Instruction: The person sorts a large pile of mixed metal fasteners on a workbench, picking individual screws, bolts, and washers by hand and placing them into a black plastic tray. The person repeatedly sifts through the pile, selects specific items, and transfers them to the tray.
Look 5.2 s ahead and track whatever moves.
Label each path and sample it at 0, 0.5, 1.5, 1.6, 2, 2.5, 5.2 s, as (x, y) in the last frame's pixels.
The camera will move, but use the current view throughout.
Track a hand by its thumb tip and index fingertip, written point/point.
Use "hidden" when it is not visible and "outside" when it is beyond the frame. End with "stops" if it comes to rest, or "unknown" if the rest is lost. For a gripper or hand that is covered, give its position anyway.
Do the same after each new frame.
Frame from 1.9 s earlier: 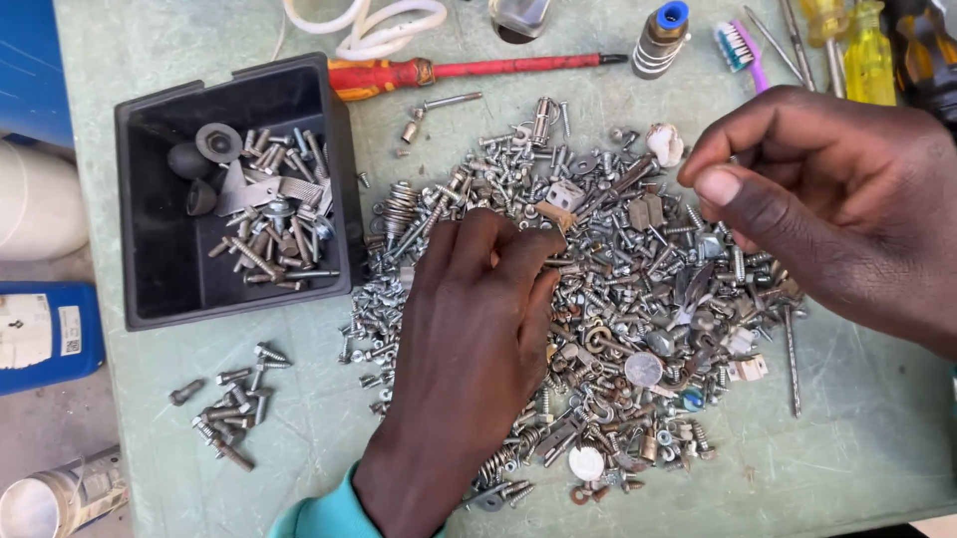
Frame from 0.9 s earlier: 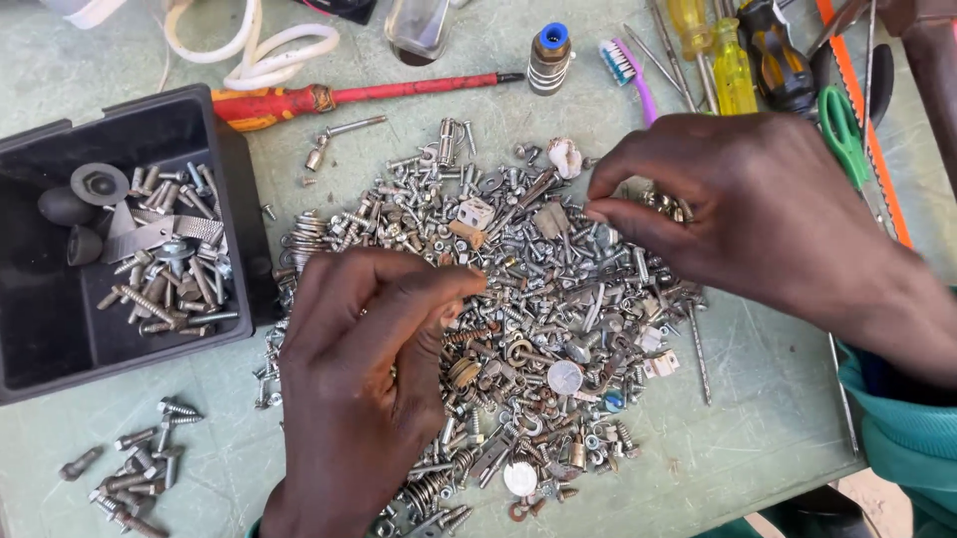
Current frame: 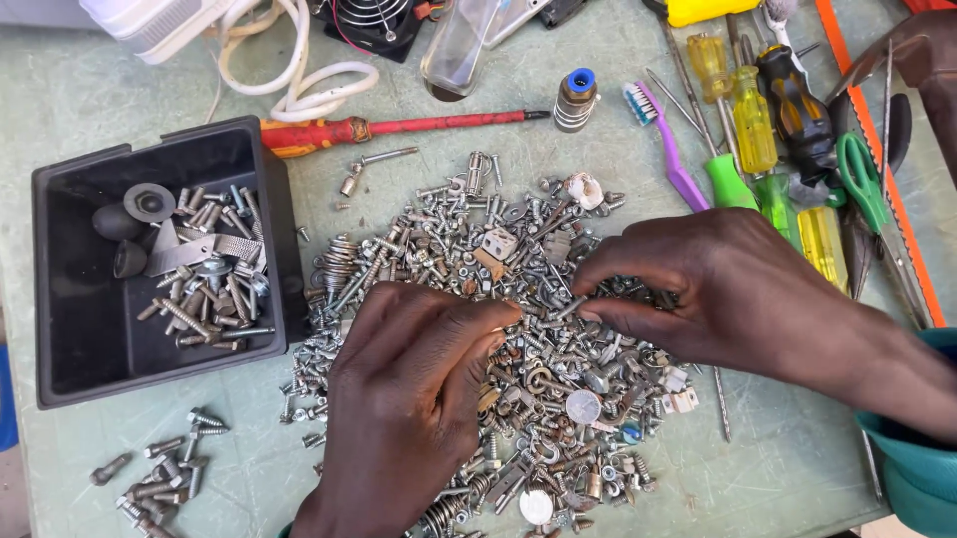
left hand: (489, 326)/(510, 308) (483, 353)/(545, 334) (483, 357)/(553, 335) (485, 360)/(549, 335) (485, 368)/(548, 334) (476, 382)/(553, 337) (38, 426)/(137, 403)
right hand: (583, 317)/(579, 299) (736, 195)/(695, 211) (681, 280)/(659, 263) (681, 284)/(663, 274) (675, 303)/(655, 291) (668, 307)/(659, 292) unknown

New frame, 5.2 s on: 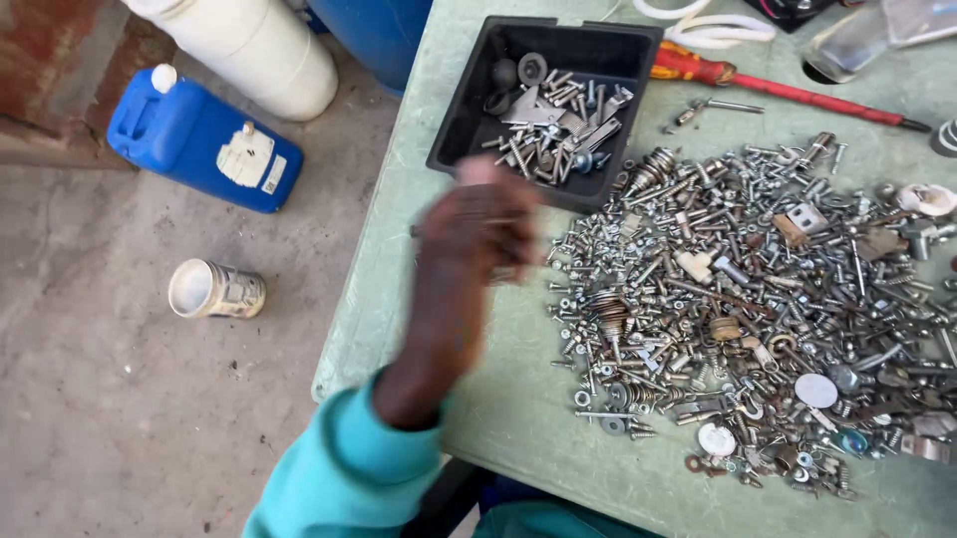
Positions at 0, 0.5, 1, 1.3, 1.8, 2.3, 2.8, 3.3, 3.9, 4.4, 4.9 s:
long rusty screw: (733, 300) (733, 300) (733, 300) (733, 300) (733, 300) (733, 300) (733, 300) (733, 300) (733, 300) (733, 300) (704, 313)
left hand: (490, 181)/(528, 202) (318, 255)/(390, 230) (388, 240)/(455, 244) (371, 256)/(443, 241) (603, 363)/(628, 342) (655, 338)/(651, 303) (639, 299)/(641, 293) (632, 290)/(635, 288) (610, 272)/(619, 275) (626, 284)/(628, 271) (647, 310)/(631, 305)

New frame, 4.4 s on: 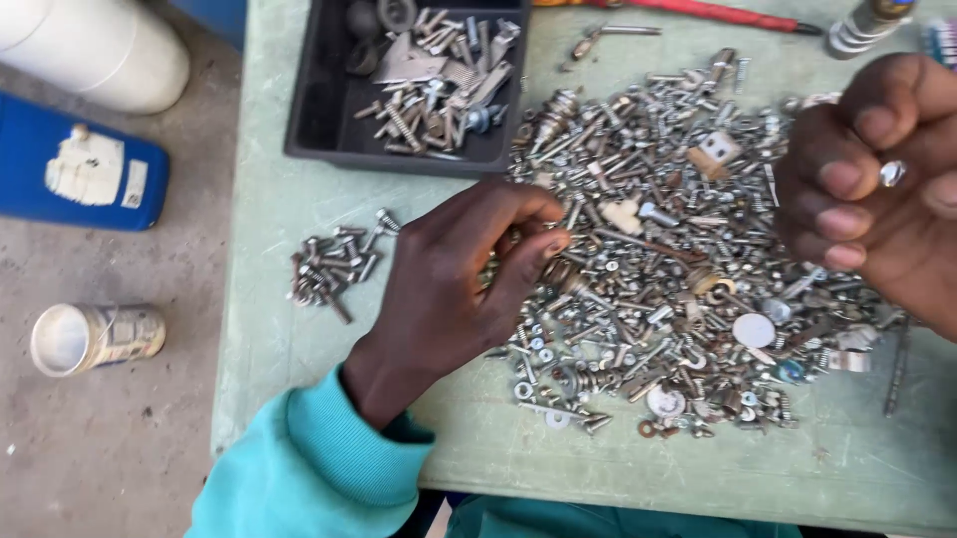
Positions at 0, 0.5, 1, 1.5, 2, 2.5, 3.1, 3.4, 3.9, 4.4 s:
handful of steel bolts: (891, 173) hidden hidden hidden (826, 309) (835, 281) (847, 246) (853, 228) (918, 184) hidden
thick silver bolt: (659, 215) (659, 215) (659, 215) (659, 215) (665, 218) (671, 221) (674, 227) (712, 233) hidden hidden
long rusty screw: (652, 247) (640, 246) (661, 277) (721, 276) stops
left hand: (555, 234)/(555, 217) (583, 258)/(565, 256) (578, 256)/(583, 201) (562, 263)/(565, 241) (759, 280)/(815, 272) (610, 256)/(652, 202) (668, 239)/(665, 208) (717, 252)/(712, 208) (552, 91)/(532, 48) (647, 160)/(647, 112)
right hand: (916, 149)/(884, 134) (695, 286)/(655, 238) (738, 306)/(685, 297) (756, 329)/(732, 336) (791, 197)/(739, 327) (897, 118)/(944, 249) (845, 150)/(774, 190) (740, 256)/(717, 228) (806, 188)/(767, 174) (773, 245)/(764, 206)

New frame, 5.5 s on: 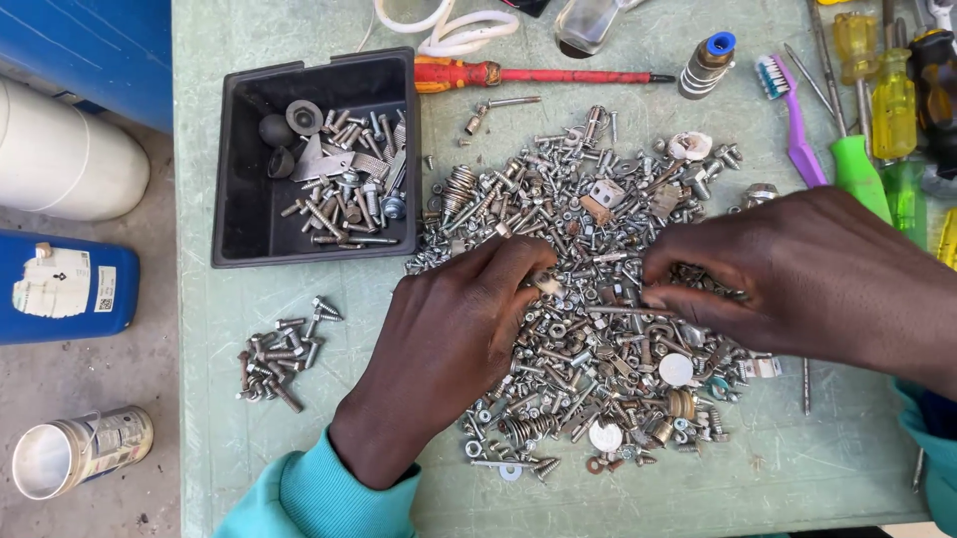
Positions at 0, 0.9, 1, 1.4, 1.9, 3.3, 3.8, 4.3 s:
beige plastic T-fitting: (546, 284) (574, 282) (572, 282) (568, 285) (562, 288) (551, 321) stops
left hand: (532, 294)/(546, 270) (585, 318)/(586, 312) (575, 315)/(582, 315) (560, 304)/(580, 304) (539, 272)/(557, 256) (523, 250)/(547, 242) (522, 208)/(522, 210) (494, 161)/(524, 122)
right hand: (660, 304)/(658, 292) (687, 374)/(664, 356) (660, 377)/(625, 349) (659, 387)/(639, 366) (832, 128)/(744, 210) unknown

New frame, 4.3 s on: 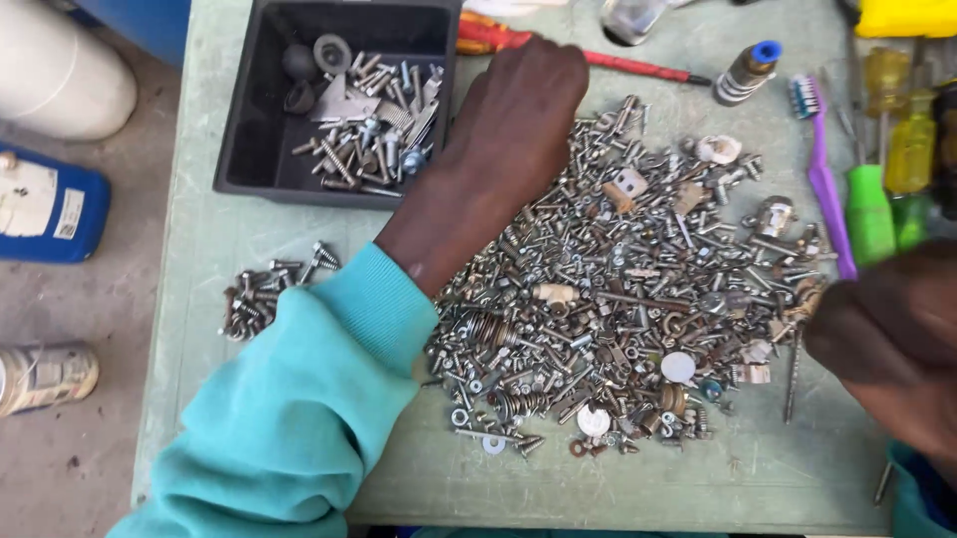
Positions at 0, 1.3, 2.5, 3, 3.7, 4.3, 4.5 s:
square metal block with holes: (630, 182) (630, 182) (630, 182) (630, 182) (682, 201) (662, 199) (662, 199)
left hand: (526, 126)/(564, 91) (547, 64)/(553, 51) (503, 94)/(543, 67) (498, 27)/(554, 39) (557, 149)/(570, 140) (510, 169)/(524, 174) (514, 158)/(535, 141)
right hand: (923, 317)/outside (621, 381)/(632, 360) (794, 47)/(806, 115) (851, 7)/(834, 97) (727, 190)/(690, 183) (870, 394)/(845, 452) (847, 387)/(835, 440)

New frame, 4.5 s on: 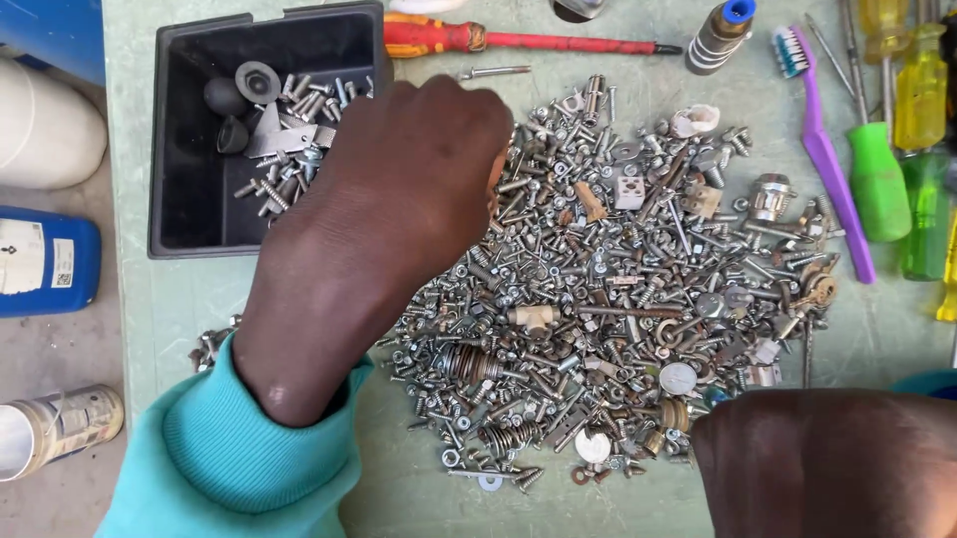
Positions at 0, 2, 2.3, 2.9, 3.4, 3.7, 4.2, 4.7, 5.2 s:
handful of steel bolts: hidden hidden hidden hidden hidden hidden (753, 231) (815, 182) (807, 168)
left hand: (458, 174)/(479, 150) (473, 166)/(495, 165) (466, 171)/(492, 180) (476, 162)/(507, 166) (497, 183)/(515, 148) (506, 197)/(517, 131) (753, 191)/(734, 170) (493, 140)/(539, 123) (617, 112)/(616, 105)

